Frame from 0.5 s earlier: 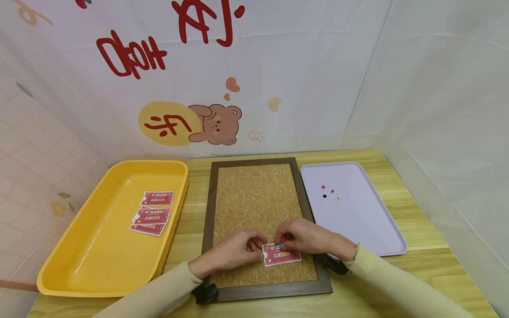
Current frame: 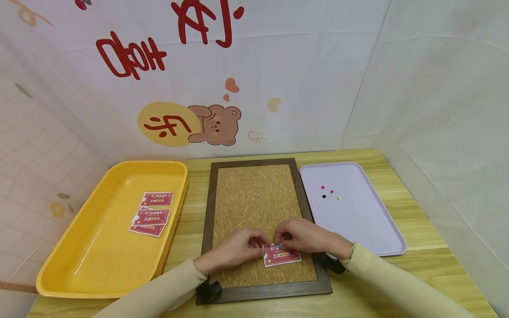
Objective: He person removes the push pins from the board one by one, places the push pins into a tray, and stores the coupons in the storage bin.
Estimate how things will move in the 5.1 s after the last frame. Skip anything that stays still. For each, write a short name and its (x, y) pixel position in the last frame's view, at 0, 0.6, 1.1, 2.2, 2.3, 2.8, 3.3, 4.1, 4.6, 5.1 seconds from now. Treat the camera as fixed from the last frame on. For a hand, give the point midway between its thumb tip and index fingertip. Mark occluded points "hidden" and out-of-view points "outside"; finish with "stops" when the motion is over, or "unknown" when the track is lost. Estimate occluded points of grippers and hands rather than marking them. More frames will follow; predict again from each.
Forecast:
red coupon with white border: (282, 254) (281, 253) (281, 253) (281, 254) (281, 254) (281, 254) (278, 251) (258, 231) (231, 218) (204, 209)
left hand: (268, 252) (267, 251) (266, 250) (266, 250) (266, 250) (265, 250) (264, 245) (242, 222) (214, 208) (186, 202)
right hand: (279, 249) (280, 248) (280, 248) (280, 248) (280, 248) (282, 248) (289, 234) (297, 220) (308, 210) (322, 205)

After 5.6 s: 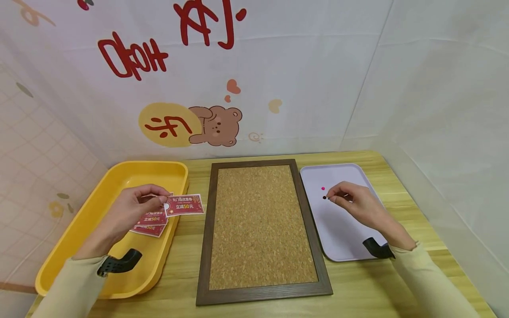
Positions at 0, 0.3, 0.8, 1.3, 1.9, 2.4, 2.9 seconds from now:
red coupon with white border: (184, 205) (172, 204) (161, 208) (153, 214) (147, 221) (146, 224) (146, 226)
left hand: (164, 199) (152, 198) (142, 202) (136, 209) (131, 216) (132, 219) (128, 220)

